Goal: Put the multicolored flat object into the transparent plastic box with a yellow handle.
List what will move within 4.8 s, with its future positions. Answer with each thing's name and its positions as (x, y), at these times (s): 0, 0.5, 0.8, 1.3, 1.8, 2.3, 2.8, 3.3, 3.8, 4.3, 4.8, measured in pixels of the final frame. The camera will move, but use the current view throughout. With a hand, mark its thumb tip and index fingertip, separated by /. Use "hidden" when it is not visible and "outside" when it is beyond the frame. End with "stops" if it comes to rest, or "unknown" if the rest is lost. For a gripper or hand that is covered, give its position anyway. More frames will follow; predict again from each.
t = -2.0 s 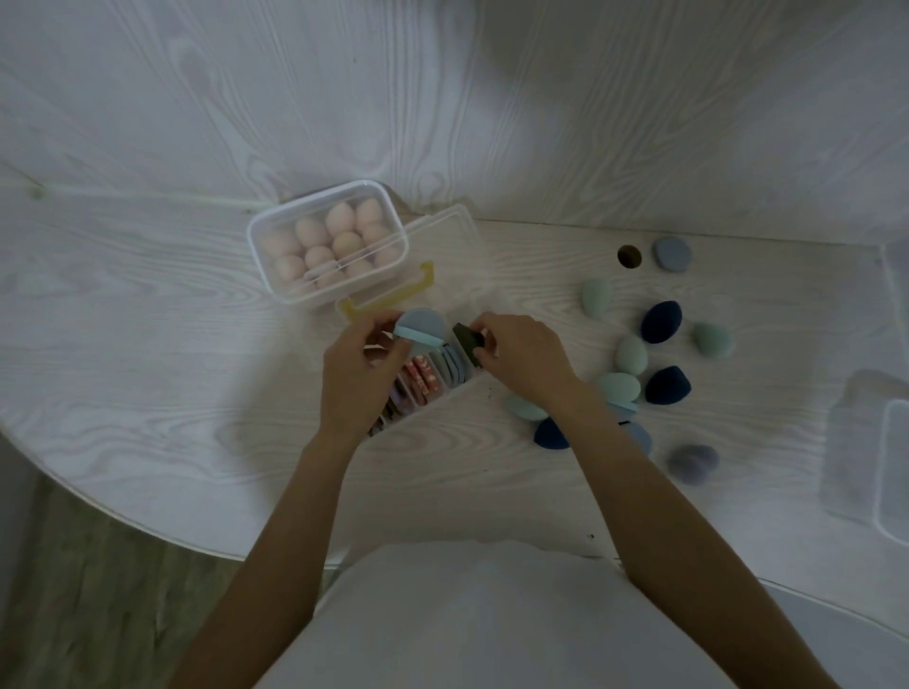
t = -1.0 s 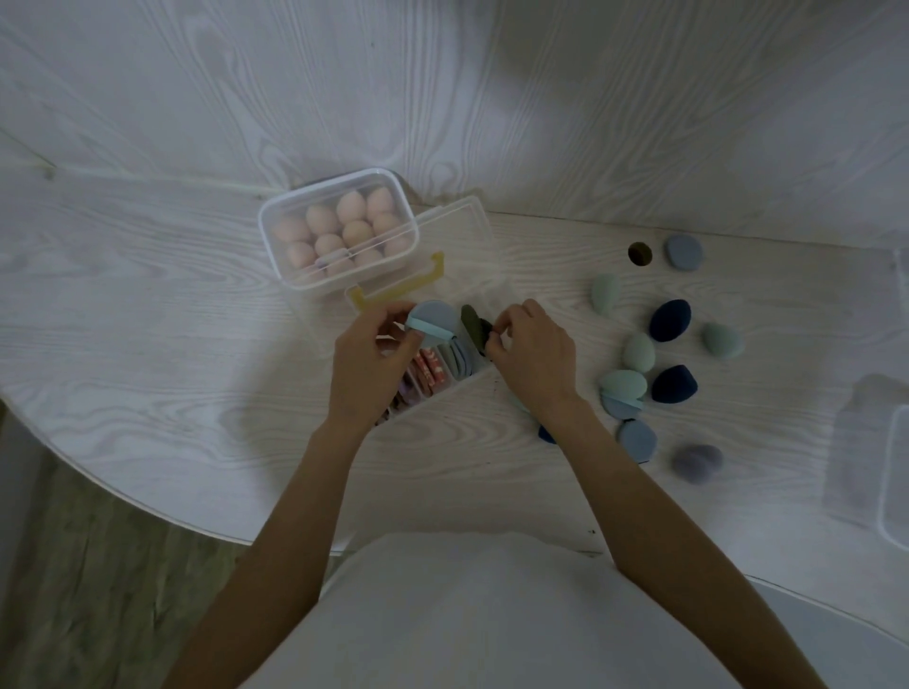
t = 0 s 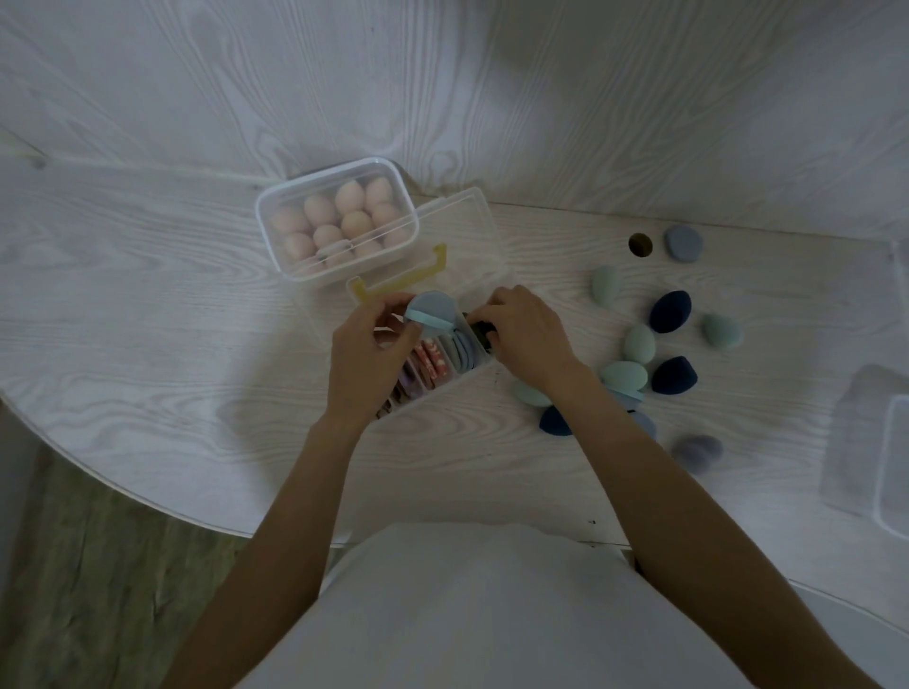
dark green flat makeup puff: (480, 334) (506, 338) stops
blue round flat makeup puff: (432, 313) (499, 294) (507, 320) hidden hidden hidden hidden hidden hidden hidden hidden
blue round flat makeup puff: (683, 243) (683, 243) (683, 243) (683, 243) (686, 238) (562, 289) (530, 317) hidden hidden hidden hidden
blue round flat makeup puff: (642, 426) (642, 426) (642, 426) (642, 426) (642, 426) (642, 426) (642, 426) (636, 425) (579, 318) (541, 313) (535, 325)
left hand: (417, 318)/(418, 297) (481, 283)/(495, 275) (503, 299)/(517, 301) (514, 322)/(513, 319) (536, 316)/(528, 317) (528, 313)/(526, 313) (526, 317)/(524, 312) (547, 359)/(530, 321) (538, 365)/(527, 319) (536, 366)/(523, 321) (538, 341)/(532, 302)
right hand: (491, 321)/(465, 309) (544, 332)/(534, 313) (552, 345)/(545, 324) (644, 306)/(636, 286) (681, 254)/(682, 235) (574, 289)/(577, 288) (544, 316)/(546, 316) (643, 428)/(654, 415) (589, 326)/(597, 323) (546, 314)/(556, 321) (550, 332)/(545, 324)

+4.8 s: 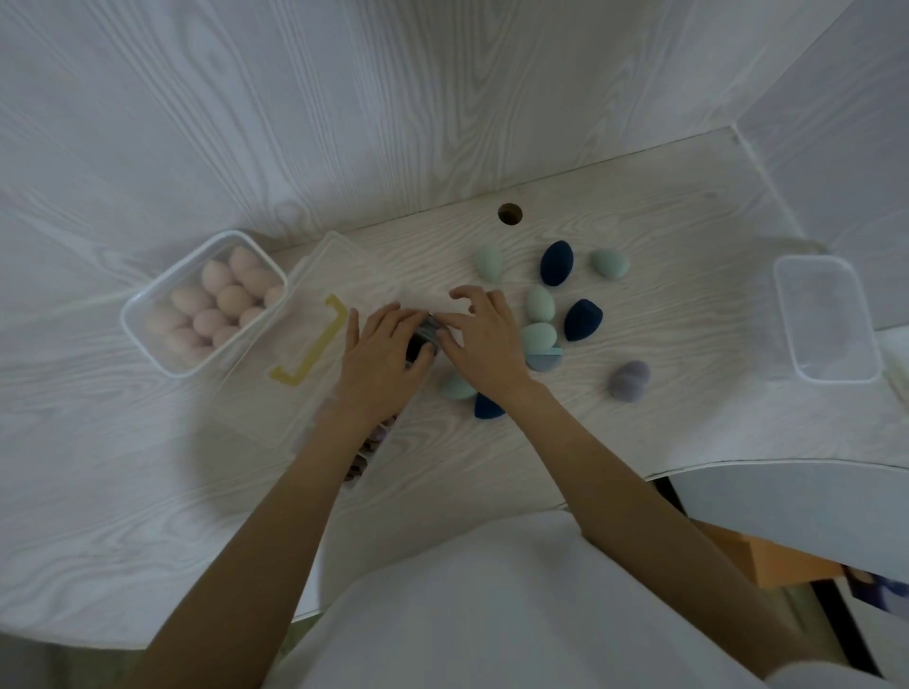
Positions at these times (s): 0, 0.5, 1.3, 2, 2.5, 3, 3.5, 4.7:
blue round flat makeup puff: (544, 358) (542, 356) (422, 308) (435, 314) (432, 320) (432, 322) (432, 322) hidden
transparent box with yellow handle: (388, 395) (388, 395) (388, 395) (388, 395) (388, 395) (374, 395) (367, 398) (286, 425)
left hand: (429, 342)/(419, 307) (434, 341)/(420, 316) (437, 356)/(418, 328) (421, 308)/(413, 309) (427, 315)/(419, 313) (307, 357)/(295, 329) (273, 349)/(237, 328) (313, 430)/(290, 383)
right hand: (444, 328)/(439, 321) (542, 356)/(559, 344) (435, 308)/(440, 306) (447, 316)/(448, 311) (442, 321)/(441, 321) (441, 346)/(437, 310) (413, 390)/(421, 291) (345, 426)/(319, 376)

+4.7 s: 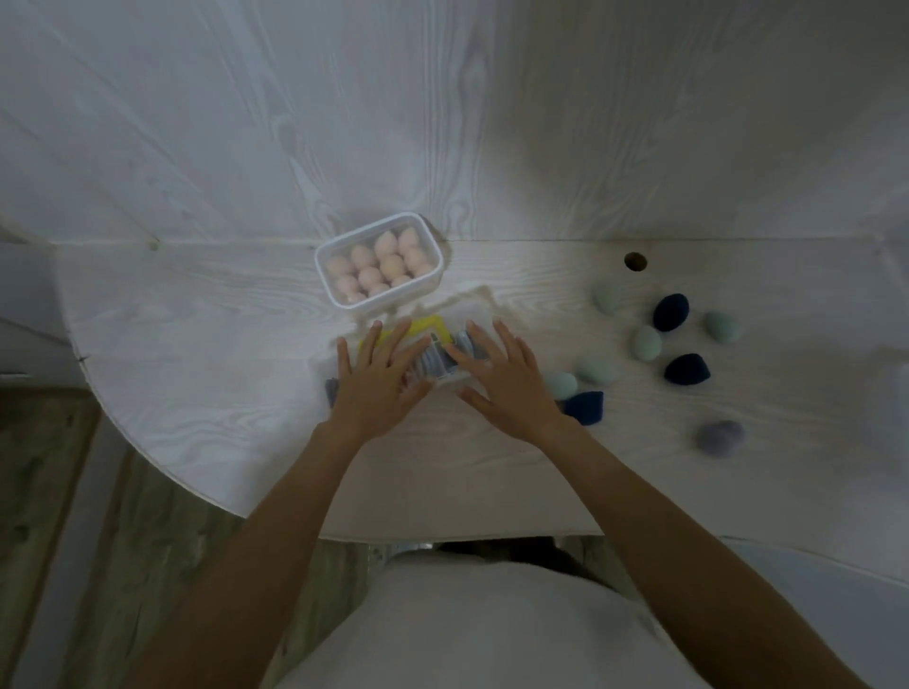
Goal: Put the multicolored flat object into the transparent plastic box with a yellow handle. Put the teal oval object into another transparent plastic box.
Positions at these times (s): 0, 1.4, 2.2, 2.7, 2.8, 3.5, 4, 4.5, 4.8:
transparent box with yellow handle: (419, 362) (404, 352) stops
clear box with white-rimmed hinged lid: hidden (847, 437) (863, 419) (808, 414) (810, 415) (786, 420) (793, 408) (765, 397) (769, 392)
pale teal oval makeup sponge: (645, 342) (645, 342) (645, 342) (645, 342) (645, 342) (645, 342) (645, 342) (632, 336) (695, 343)
left hand: (433, 377)/(423, 337) (823, 439)/(793, 430) (873, 412)/(846, 406) (812, 426)/(787, 438) (812, 423)/(796, 439) (775, 405)/(749, 393) (789, 414)/(757, 413) (659, 344)/(633, 322) (726, 358)/(720, 336)
right hand: (458, 384)/(451, 336) (838, 497)/(874, 433) (860, 474)/(889, 426) (841, 491)/(861, 426) (854, 492)/(862, 435) outside (900, 460)/outside (879, 428)/(889, 396) (881, 429)/(886, 403)

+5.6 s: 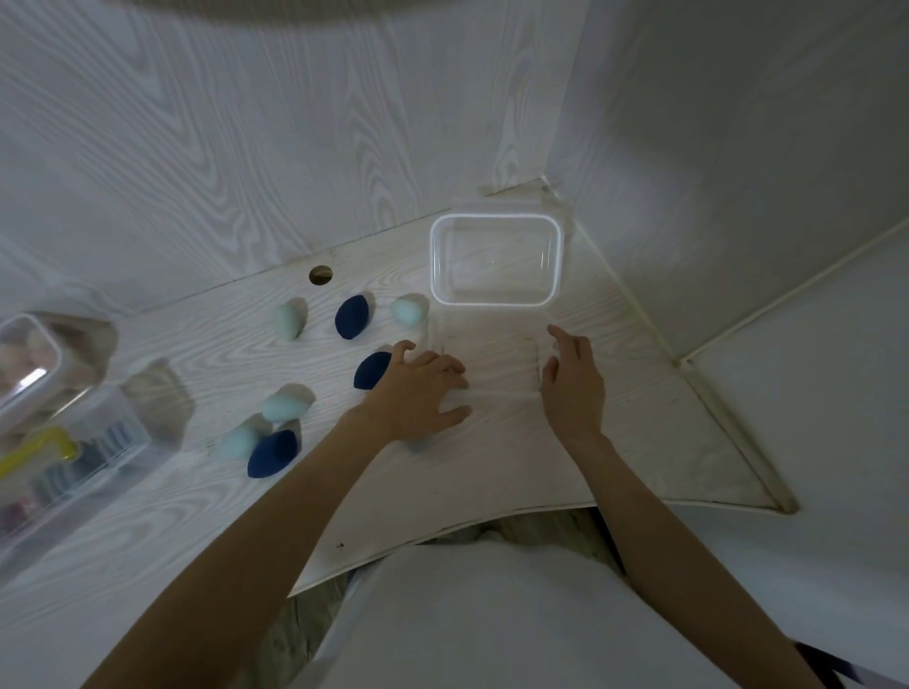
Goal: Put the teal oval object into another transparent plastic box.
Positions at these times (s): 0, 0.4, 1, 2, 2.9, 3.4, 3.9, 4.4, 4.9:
pale teal oval makeup sponge: (402, 355) (429, 362) stops
pale teal oval makeup sponge: (408, 310) (406, 314) (480, 337) (485, 370) (453, 372) stops
pale teal oval makeup sponge: (284, 406) (284, 406) (284, 406) (284, 406) (307, 384) (465, 346) (492, 354) (493, 375) (494, 368)
left hand: (470, 408)/(466, 384) (403, 317)/(402, 294) (473, 348)/(488, 320) (483, 366)/(494, 353) (308, 398)/(303, 366) (470, 361)/(479, 336) (491, 364)/(502, 346) (483, 369)/(494, 353) (493, 367)/(500, 352)
right hand: (555, 359)/(552, 329) (563, 355)/(563, 326) (560, 357)/(562, 326) (560, 357)/(564, 325) (540, 359)/(541, 332) (523, 356)/(524, 329) stops

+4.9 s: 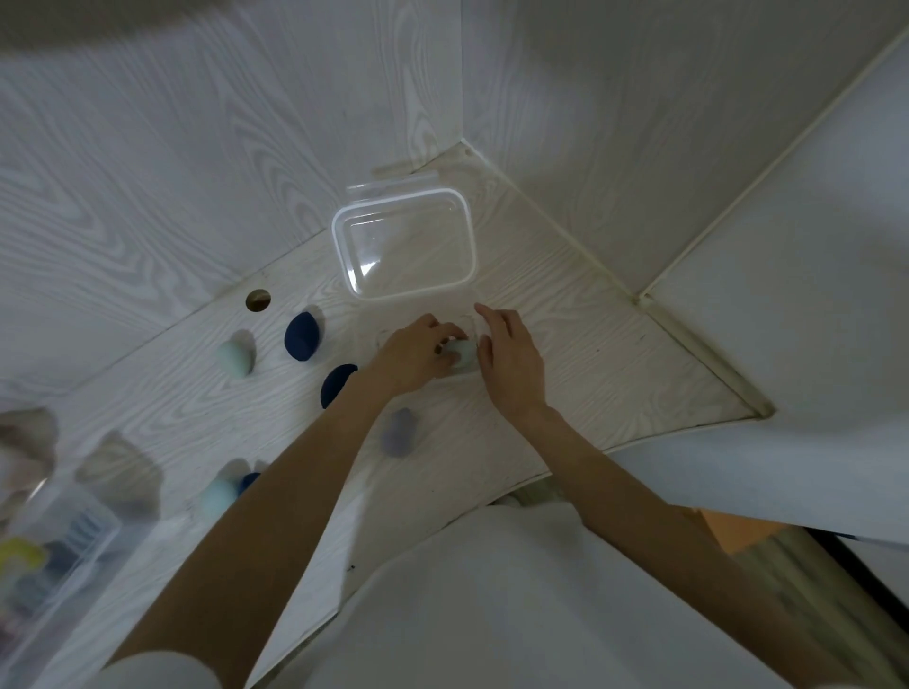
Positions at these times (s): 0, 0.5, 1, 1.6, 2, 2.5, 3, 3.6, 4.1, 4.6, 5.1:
navy oval makeup sponge: (301, 335) (301, 335) (301, 335) (301, 333) (316, 319) (409, 334) (405, 348) (303, 402) stops
navy oval makeup sponge: (337, 384) (337, 384) (337, 384) (337, 384) (337, 384) (337, 384) (337, 384) (341, 385) (373, 327) (435, 332) (435, 343)
left hand: (458, 353)/(462, 335) (453, 358)/(450, 353) (450, 355)/(461, 346) (302, 331)/(281, 305) (332, 330)/(310, 304) (415, 344)/(408, 320) (402, 347)/(405, 326) (346, 412)/(326, 373) (385, 347)/(372, 310) (429, 340)/(440, 312) (439, 344)/(439, 330)

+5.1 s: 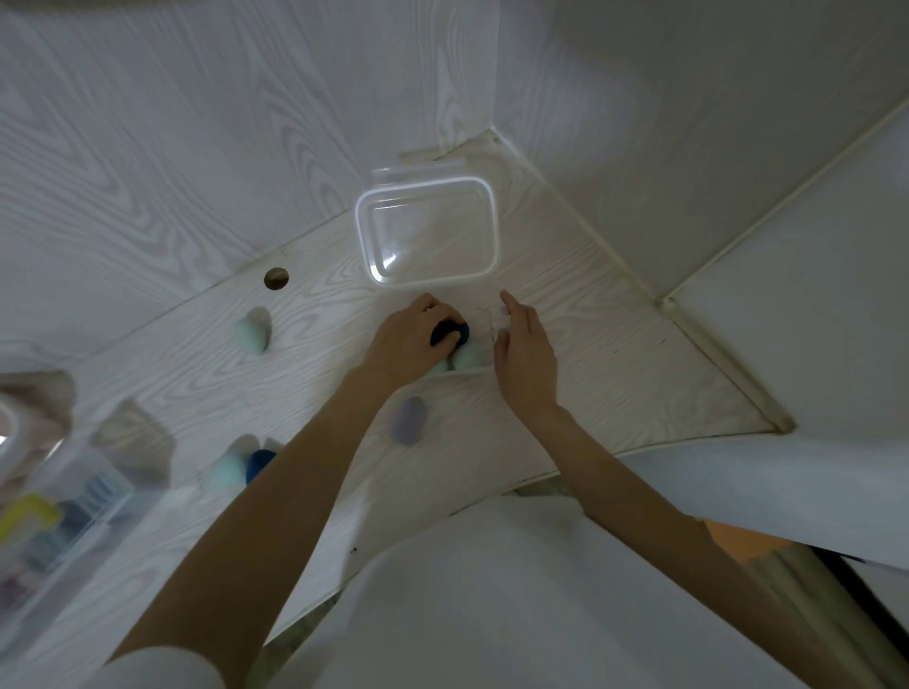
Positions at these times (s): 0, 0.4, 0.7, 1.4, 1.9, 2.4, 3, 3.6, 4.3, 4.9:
clear box with white-rimmed hinged lid: (439, 332) (439, 332) (423, 339) (366, 364) (360, 364) (358, 367) (359, 385) (362, 378) (365, 376) (370, 378)
pale teal oval makeup sponge: (229, 472) (229, 472) (229, 472) (235, 425) (406, 356) (410, 371) (415, 389) (417, 387) stops
navy oval makeup sponge: (450, 334) (447, 334) (360, 374) (360, 374) (360, 374) (360, 374) (360, 374) (360, 374) (360, 374) hidden
navy oval makeup sponge: (260, 465) (260, 465) (260, 465) (260, 465) (260, 465) (260, 465) (260, 465) (260, 465) (247, 433) (393, 350)
left hand: (455, 335)/(456, 321) (447, 334)/(451, 318) (303, 393)/(300, 372) (251, 429)/(228, 405) (403, 373)/(403, 342) (410, 368)/(418, 365) (429, 397)/(416, 372) (414, 400)/(408, 368) (269, 440)/(224, 425) (391, 365)/(403, 345)
right hand: (505, 328)/(507, 292) (505, 328)/(507, 292) (482, 343)/(487, 300) (419, 354)/(416, 315) (427, 354)/(421, 317) (425, 356)/(419, 319) (426, 356)/(413, 320) (428, 359)/(415, 322) stops

